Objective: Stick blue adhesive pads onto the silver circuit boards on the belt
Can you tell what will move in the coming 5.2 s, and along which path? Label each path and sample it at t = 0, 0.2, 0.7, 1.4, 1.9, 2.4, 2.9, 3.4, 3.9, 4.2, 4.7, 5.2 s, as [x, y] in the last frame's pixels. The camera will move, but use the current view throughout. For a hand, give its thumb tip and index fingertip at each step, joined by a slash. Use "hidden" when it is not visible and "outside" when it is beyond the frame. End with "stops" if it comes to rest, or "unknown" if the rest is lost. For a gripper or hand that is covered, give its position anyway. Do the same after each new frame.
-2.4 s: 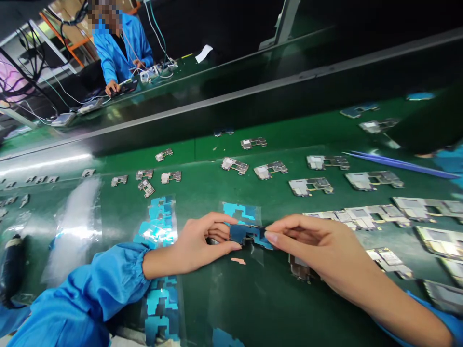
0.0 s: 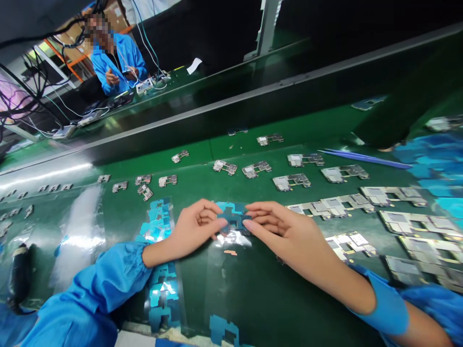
silver circuit board: [234, 223] [200, 138] stops
blue adhesive pad: [234, 221] [200, 136] stops
silver circuit board: [180, 156] [180, 156] [180, 156] [180, 156] [194, 151] [235, 227] [234, 223] [240, 223] [244, 224] [245, 224] [251, 224] [258, 225]
blue adhesive pad: [230, 207] [230, 207] [230, 207] [234, 231] [250, 200] [250, 222] [245, 228] [245, 225] [246, 226] [246, 225] [247, 227] [252, 226]
left hand: [225, 217]/[217, 207] [193, 139]/[193, 139] [239, 243]/[237, 216] [239, 263]/[233, 231] [195, 158]/[189, 151] [239, 242]/[237, 214] [243, 246]/[241, 218] [242, 245]/[238, 217] [244, 244]/[238, 220] stops
right hand: [246, 221]/[246, 212] [237, 253]/[230, 237] [242, 232]/[233, 207] [267, 235]/[249, 234] [267, 208]/[267, 205] [267, 222]/[271, 225] [258, 227]/[266, 230] [257, 227]/[265, 231] [259, 226]/[266, 231] [257, 225]/[266, 234] [262, 225]/[267, 232] [265, 220]/[271, 215]

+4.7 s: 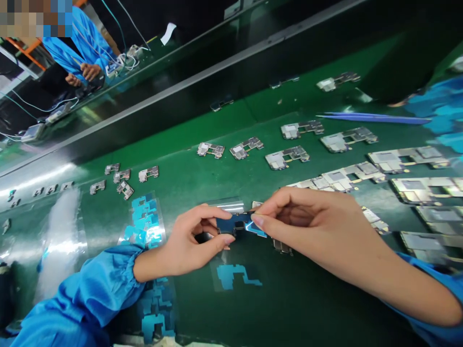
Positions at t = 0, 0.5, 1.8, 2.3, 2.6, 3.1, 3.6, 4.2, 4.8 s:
silver circuit board: [236, 224] [248, 222] [193, 109] stops
blue adhesive pad: [236, 222] [244, 220] [192, 107] stops
blue adhesive pad: [215, 237] [215, 237] [215, 237] [266, 254] [230, 206] [226, 201] [222, 204] [240, 213] [240, 203]
clear plastic backing sheet: [233, 249] [233, 249] [204, 214] [289, 308] [244, 265] [226, 214] [220, 211] [228, 233] [223, 249]
left hand: [232, 241]/[229, 219] [234, 240]/[228, 215] [185, 182]/[175, 166] unknown
right hand: [253, 217]/[260, 225] [256, 212]/[263, 203] [223, 243]/[222, 232] [345, 230]/[266, 227] [269, 253]/[246, 193] [242, 220]/[225, 192] [241, 211]/[233, 194] [250, 195]/[244, 190] [257, 197]/[257, 200]

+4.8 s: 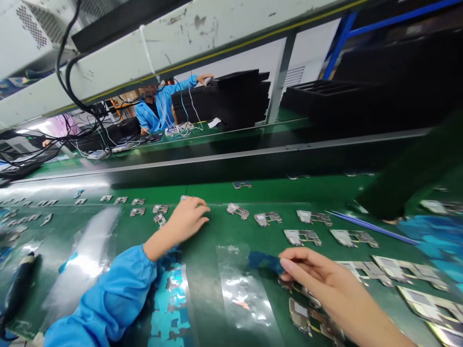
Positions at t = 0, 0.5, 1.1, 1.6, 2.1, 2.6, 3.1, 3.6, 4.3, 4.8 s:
silver circuit board: [185, 211] [186, 212] [259, 258] [263, 265] stops
blue adhesive pad: [265, 261] [271, 247] [272, 248] [263, 262] stops
left hand: [206, 224]/[210, 215] [182, 218]/[184, 211] [259, 269]/[246, 250] [257, 279]/[253, 259] [257, 280]/[252, 258] [259, 277]/[254, 257] [258, 277]/[255, 257] [258, 277]/[254, 257] [260, 280]/[253, 261] [259, 282]/[253, 262]
right hand: [281, 259]/[280, 264] [287, 253]/[282, 251] [288, 253]/[284, 250] [271, 262]/[276, 270] [272, 263]/[275, 271] stops

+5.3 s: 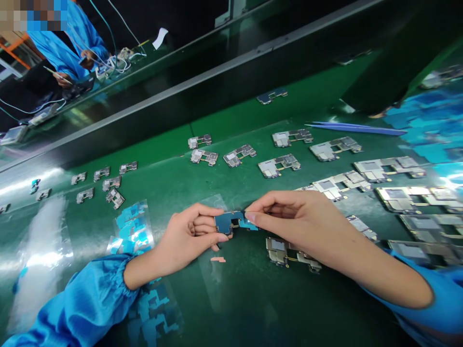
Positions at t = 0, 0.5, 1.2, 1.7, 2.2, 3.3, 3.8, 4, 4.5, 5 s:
silver circuit board: [234, 223] [235, 222] [236, 227] [169, 130] [160, 148] stops
blue adhesive pad: [234, 220] [235, 219] [236, 225] [168, 127] [160, 146] stops
silver circuit board: [129, 167] [129, 167] [129, 167] [129, 167] [129, 167] [129, 167] [129, 167] [129, 167] [129, 167] [168, 153]
blue adhesive pad: hidden hidden outside outside hidden hidden hidden hidden [222, 234] [223, 212]
clear plastic backing sheet: [219, 256] [219, 256] [219, 256] [219, 256] [219, 256] outside [21, 263] outside [6, 295] hidden
left hand: [230, 239]/[224, 217] [231, 240]/[224, 218] [233, 242]/[221, 219] [161, 130]/[163, 130] [189, 222]/[193, 201] outside outside outside [21, 287]/[20, 295] [175, 155]/[172, 148]
right hand: [246, 216]/[247, 222] [246, 215]/[248, 222] [237, 220]/[243, 217] outside/[207, 258] [228, 313]/[195, 278] unknown

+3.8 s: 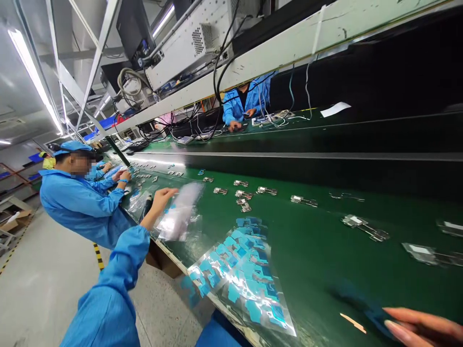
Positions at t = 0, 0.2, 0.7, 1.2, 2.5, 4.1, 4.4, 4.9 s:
silver circuit board: [304, 200] [304, 200] [304, 200] [332, 197] hidden hidden hidden hidden
blue adhesive pad: hidden hidden [392, 297] [405, 282] [432, 270] hidden hidden [417, 259]
clear plastic backing sheet: [186, 196] [179, 171] [186, 205] hidden hidden hidden hidden hidden
left hand: [174, 186]/[174, 185] [174, 173]/[175, 174] [193, 207]/[187, 210] [327, 201]/[323, 194] unknown

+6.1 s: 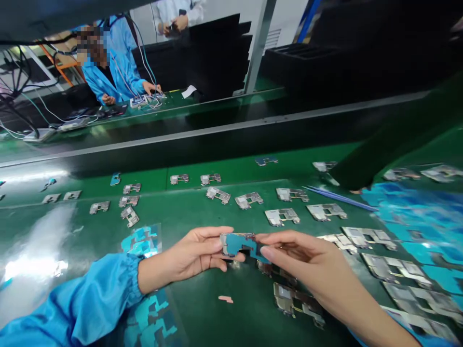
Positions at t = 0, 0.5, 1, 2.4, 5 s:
silver circuit board: [240, 245] [241, 255] [241, 256] [240, 257] [185, 170]
blue adhesive pad: [245, 245] [243, 253] [242, 254] [242, 255] [184, 168]
left hand: [223, 243]/[233, 232] [226, 249]/[238, 241] [224, 249]/[239, 243] [227, 249]/[241, 242] [165, 191]/[163, 187]
right hand: [259, 249]/[257, 245] [259, 253]/[258, 256] stops

